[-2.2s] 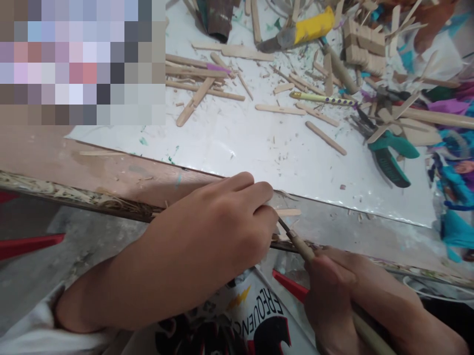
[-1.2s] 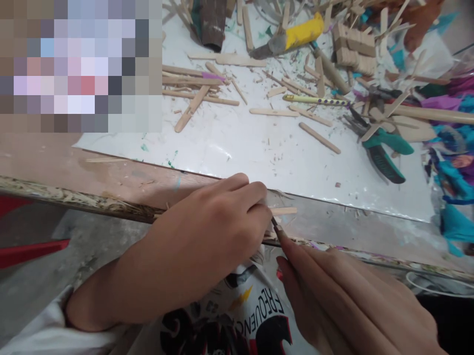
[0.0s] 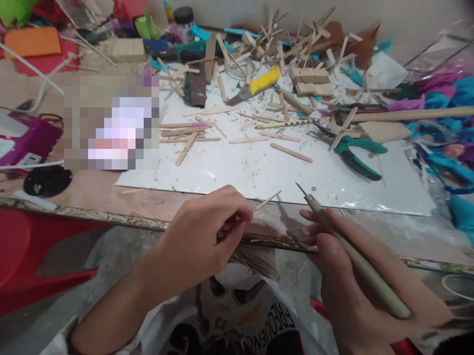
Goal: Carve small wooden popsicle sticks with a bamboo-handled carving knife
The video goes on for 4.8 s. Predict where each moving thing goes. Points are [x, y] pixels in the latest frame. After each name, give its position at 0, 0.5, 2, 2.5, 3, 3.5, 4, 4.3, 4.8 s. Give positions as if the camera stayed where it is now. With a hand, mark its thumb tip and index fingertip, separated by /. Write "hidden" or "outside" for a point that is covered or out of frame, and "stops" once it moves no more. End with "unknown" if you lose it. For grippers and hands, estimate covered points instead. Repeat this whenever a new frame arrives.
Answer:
bamboo-handled carving knife: [355, 256] [325, 221] [334, 229] [328, 243] [325, 244] [321, 246] [321, 246] [324, 231] [329, 247]
small wooden popsicle stick: [264, 203] [277, 207] [264, 221] [258, 219] [256, 220] [256, 219] [258, 220] [261, 220] [266, 219]
left hand: [243, 218]/[251, 229] [270, 233]/[267, 252] [238, 222]/[244, 228] [240, 222]/[246, 223] [240, 221]/[246, 225] [241, 222]/[247, 225] [240, 219]/[249, 224] [239, 218]/[243, 229] [248, 224]/[251, 228]
right hand: [312, 236]/[333, 208] [280, 226]/[288, 209] [335, 242]/[321, 208] [307, 239]/[283, 221] [306, 236]/[282, 222] [302, 236]/[279, 215] [300, 235]/[280, 216] [305, 229]/[296, 211] [300, 232]/[285, 219]

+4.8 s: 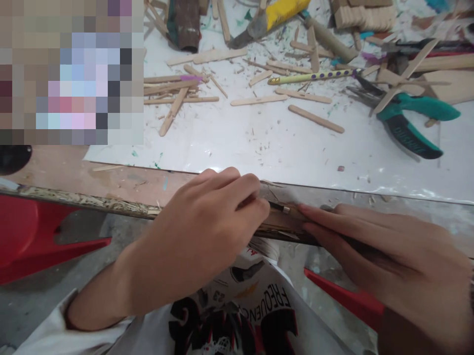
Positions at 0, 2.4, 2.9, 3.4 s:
small wooden popsicle stick: [274, 207] [257, 212] [258, 207] [255, 214]
left hand: [250, 212]/[254, 216] [232, 214]/[245, 219] [229, 214]/[238, 226] [225, 209]/[237, 225]

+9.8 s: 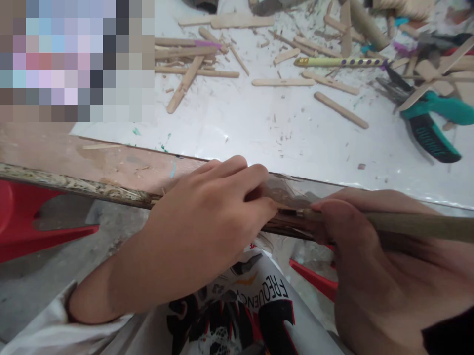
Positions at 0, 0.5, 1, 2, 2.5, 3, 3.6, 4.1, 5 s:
bamboo-handled carving knife: hidden hidden [394, 203] [363, 198] [365, 198] [369, 213] [390, 187] [382, 189] [373, 194]
small wooden popsicle stick: [281, 207] [283, 208] [278, 212] hidden hidden hidden hidden hidden [277, 198]
left hand: [261, 207]/[266, 213] [258, 207]/[269, 211] [254, 202]/[267, 209] [248, 198]/[261, 211] [249, 198]/[261, 210] [249, 198]/[257, 214] [246, 197]/[259, 213] [248, 196]/[259, 212] [249, 196]/[255, 216]

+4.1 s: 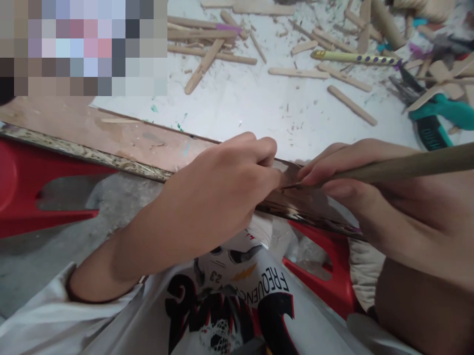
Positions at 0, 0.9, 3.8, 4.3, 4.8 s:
bamboo-handled carving knife: [393, 169] [384, 171] hidden [361, 273] [392, 262]
small wooden popsicle stick: hidden [286, 182] [287, 191] [292, 194] [291, 192]
left hand: [258, 179]/[266, 197] [259, 179]/[262, 200] [261, 182]/[258, 205] [256, 185]/[261, 205] [253, 181]/[254, 204]

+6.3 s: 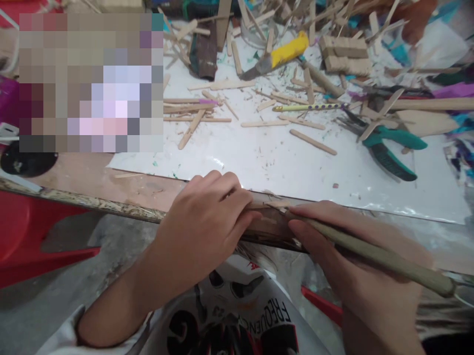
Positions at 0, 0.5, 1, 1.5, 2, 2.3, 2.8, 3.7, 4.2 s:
bamboo-handled carving knife: [363, 249] [380, 242] [397, 234] [372, 235] [351, 195] [339, 197] [342, 196] [341, 186] [330, 195]
small wooden popsicle stick: [261, 209] [271, 217] [283, 222] [270, 213] [263, 218] [263, 213] [261, 219] [265, 217] [265, 216]
left hand: [254, 210]/[246, 212] [258, 211]/[252, 215] [268, 214]/[257, 223] [255, 214]/[254, 217] [256, 214]/[256, 217] [251, 210]/[250, 217] [241, 210]/[247, 217] [241, 210]/[243, 222] [238, 208]/[242, 221]

